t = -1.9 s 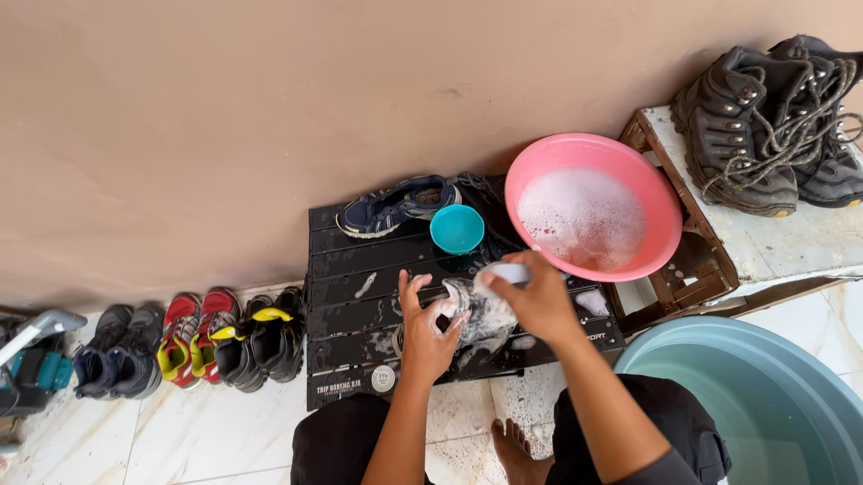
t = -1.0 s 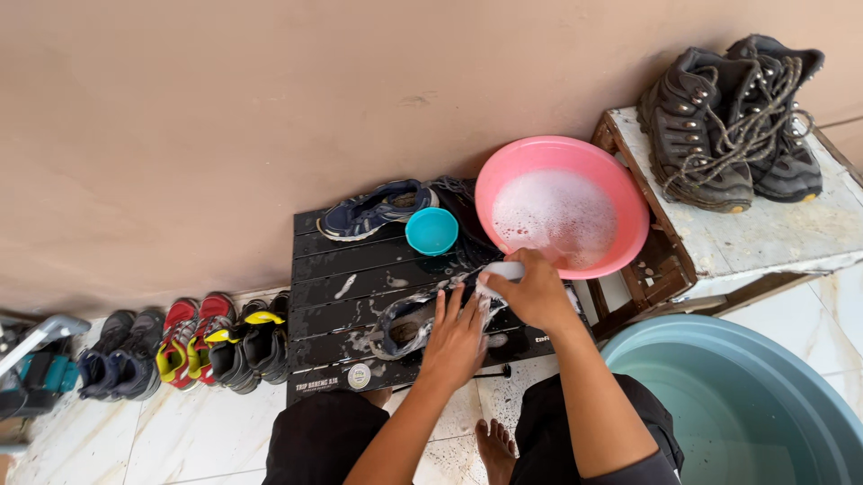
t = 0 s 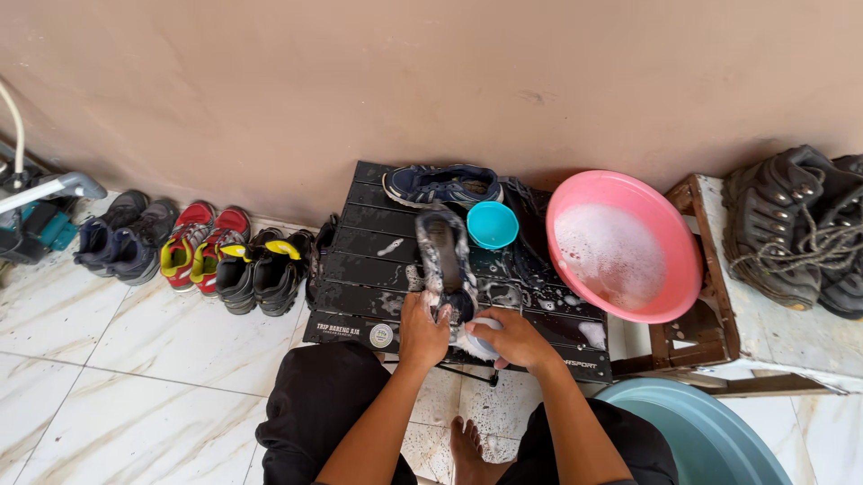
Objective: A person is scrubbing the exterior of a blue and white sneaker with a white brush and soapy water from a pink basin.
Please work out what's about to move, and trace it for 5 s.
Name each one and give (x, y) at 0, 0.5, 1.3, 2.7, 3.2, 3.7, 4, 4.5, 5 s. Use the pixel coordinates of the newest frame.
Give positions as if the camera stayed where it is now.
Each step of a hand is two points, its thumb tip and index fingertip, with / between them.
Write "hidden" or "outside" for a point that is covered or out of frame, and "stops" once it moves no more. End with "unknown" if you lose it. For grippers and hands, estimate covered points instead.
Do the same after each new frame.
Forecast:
soapy blue and white sneaker: (448, 276) (453, 271) (446, 277) (502, 291) (501, 289) (498, 294) (500, 293) (493, 296) (493, 294)
white scrub brush: (481, 335) (469, 315) (466, 312) (471, 309) (470, 308) (477, 305) (461, 313) (445, 327) (454, 332)
left hand: (446, 306)/(436, 300) (454, 335)/(450, 339) (435, 330)/(423, 316) (434, 325)/(444, 316) (436, 336)/(437, 317) (436, 335)/(440, 314) (436, 321)/(435, 306) stops
right hand: (468, 325)/(472, 324) (461, 324)/(460, 299) (453, 322)/(457, 277) (456, 316)/(468, 302) (461, 317)/(470, 310) (469, 309)/(483, 303) (452, 315)/(464, 315) (433, 344)/(450, 330) (443, 346)/(456, 333)

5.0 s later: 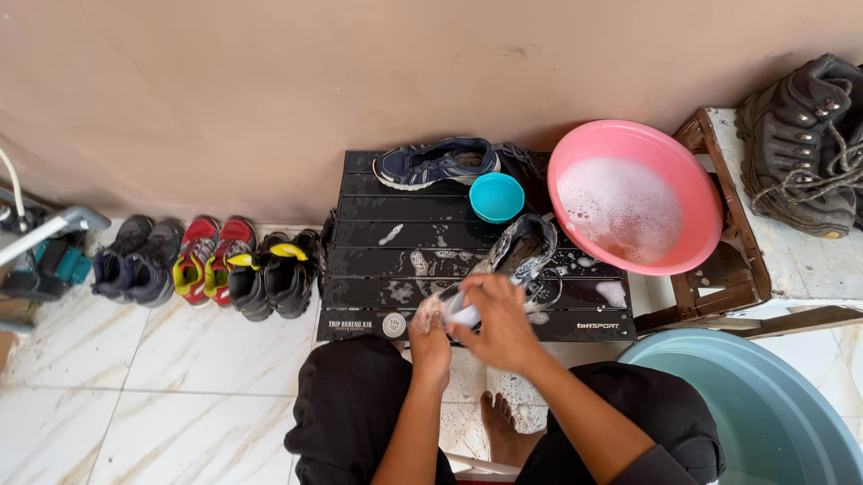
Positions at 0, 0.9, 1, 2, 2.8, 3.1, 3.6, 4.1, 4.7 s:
white scrub brush: (462, 314) (461, 321) (469, 314) (484, 295) (480, 318) (478, 330) (478, 306) (483, 293) (481, 295)
right hand: (454, 330)/(464, 315) (457, 343)/(462, 326) (469, 326)/(474, 312) (482, 307)/(488, 293) (472, 336)/(483, 320) (472, 350)/(477, 332) (469, 319)/(478, 309) (474, 305)/(488, 290) (466, 310)/(484, 294)

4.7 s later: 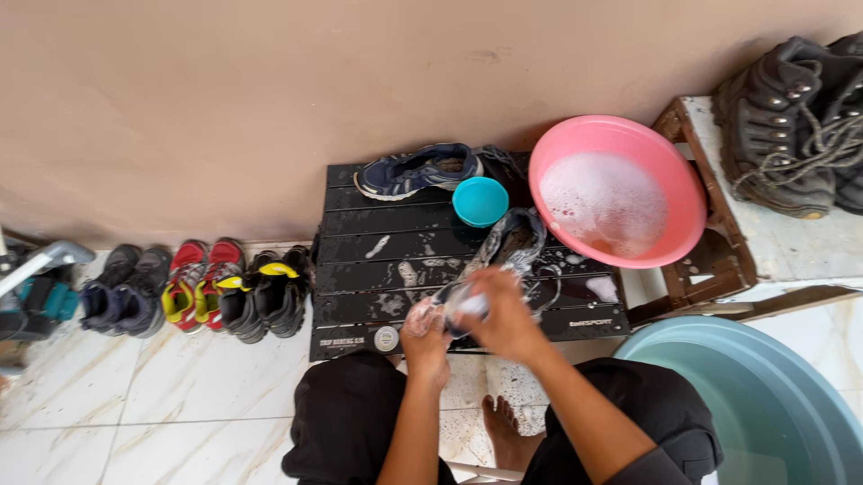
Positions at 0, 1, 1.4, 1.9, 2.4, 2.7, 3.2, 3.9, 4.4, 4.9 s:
white scrub brush: (469, 303) (586, 210) (474, 291) (484, 308) (468, 325) (463, 330) (491, 291) (482, 283) stops
right hand: (455, 319)/(472, 301) (574, 223)/(589, 202) (465, 301)/(477, 292) (473, 324)/(484, 299) (456, 338)/(454, 316) (449, 349)/(443, 323) (473, 300)/(488, 273) (470, 282)/(503, 293) (469, 335)/(463, 315) (469, 337)/(461, 323)

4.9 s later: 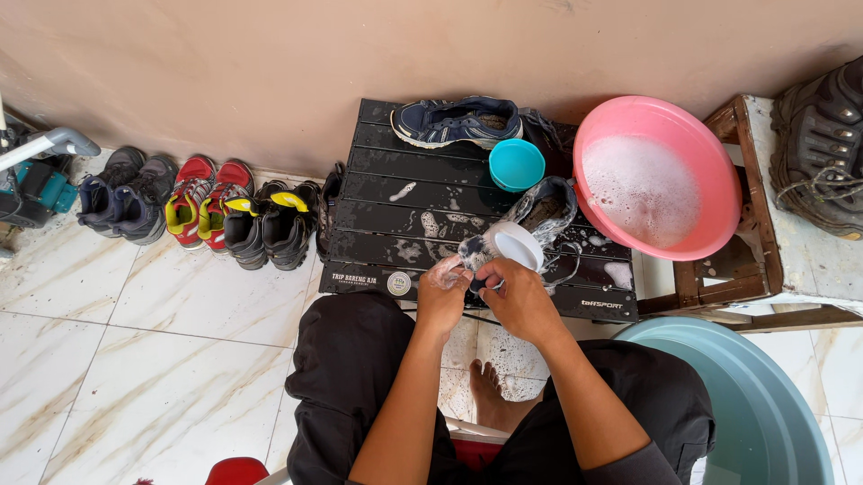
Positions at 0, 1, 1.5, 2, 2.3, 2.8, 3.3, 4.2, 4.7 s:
white scrub brush: (515, 245) (515, 245) (515, 245) (515, 245) (517, 241) (508, 249) (545, 242) (506, 250) (505, 248)
right hand: (486, 293)/(480, 278) (497, 274)/(493, 277) (513, 303)/(517, 309) (515, 330)/(501, 299) (527, 266)/(534, 276) (525, 262)/(520, 238) (539, 243)/(554, 244) (502, 265)/(509, 229) (496, 266)/(506, 231)

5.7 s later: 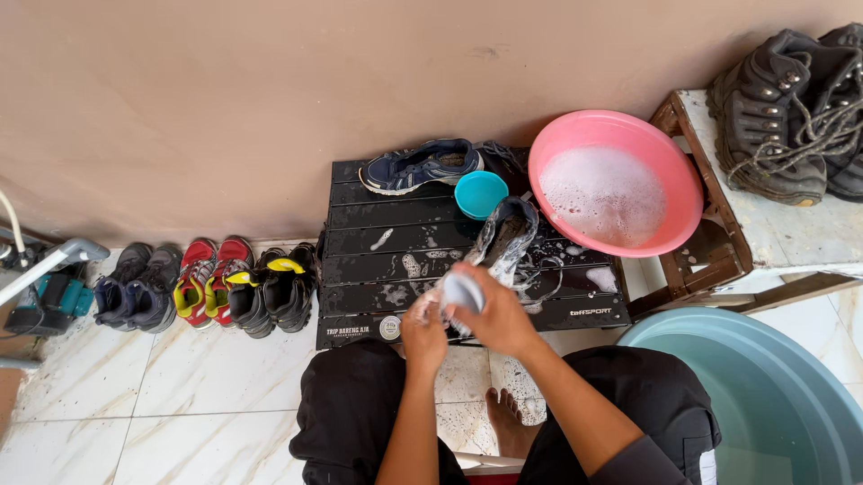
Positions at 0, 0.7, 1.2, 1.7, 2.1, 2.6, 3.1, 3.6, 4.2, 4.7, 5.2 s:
soapy blue and white sneaker: (491, 256) (487, 261) (484, 266) (483, 266) (480, 266) (479, 260) (485, 260) (491, 253) (469, 276) (463, 287) (446, 278)
white scrub brush: (461, 292) (465, 293) (471, 291) (460, 306) (528, 262) (518, 260) (472, 288) (464, 302) (506, 261) (503, 253) (490, 268)
left hand: (433, 301)/(439, 293) (435, 300)/(443, 294) (427, 300)/(436, 300) (427, 299)/(436, 298) (423, 293)/(435, 290) (485, 309)/(485, 273) (461, 319)/(431, 281) (461, 321)/(439, 279) (463, 328)/(439, 297) (453, 337)/(431, 301) (455, 303)/(393, 266)
right hand: (447, 310)/(455, 270) (453, 306)/(467, 269) (466, 314)/(468, 275) (453, 326)/(448, 290) (512, 282)/(528, 238) (505, 270)/(527, 230) (470, 309)/(469, 270) (457, 324)/(458, 281) (492, 274)/(509, 238) (500, 271)/(499, 230) (475, 280)/(491, 239)

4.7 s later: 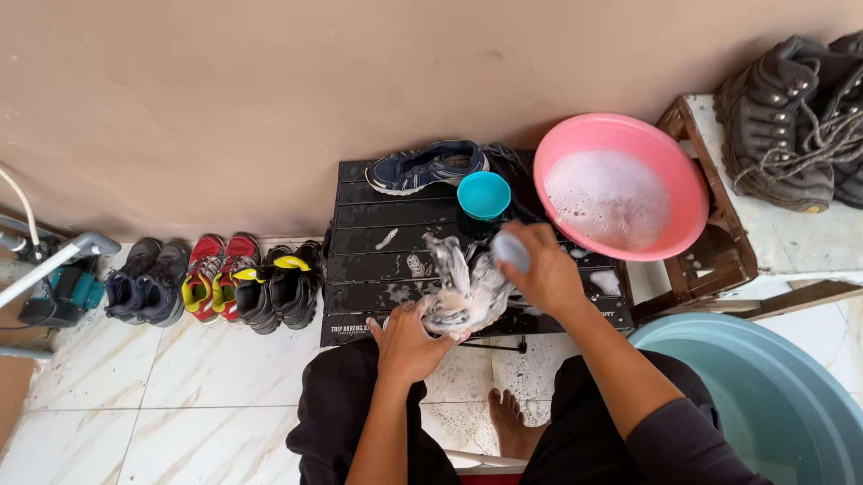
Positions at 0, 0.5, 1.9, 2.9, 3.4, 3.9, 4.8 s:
soapy blue and white sneaker: (469, 286) (453, 276) (459, 278) (479, 274) (468, 269) (462, 273) (486, 269)
white scrub brush: (510, 252) (496, 266) (510, 254) (492, 313) (500, 294) (527, 259) (522, 273)
left hand: (459, 335)/(437, 299) (461, 301)/(400, 264) (456, 310)/(414, 266) (458, 310)/(451, 262) (463, 284)/(410, 247) (441, 298)/(412, 273) (469, 294)/(456, 273)
right hand: (506, 270)/(506, 229) (482, 279)/(498, 238) (498, 272)/(510, 233) (493, 339)/(484, 288) (501, 315)/(488, 271) (511, 270)/(530, 237) (516, 286)/(527, 271)

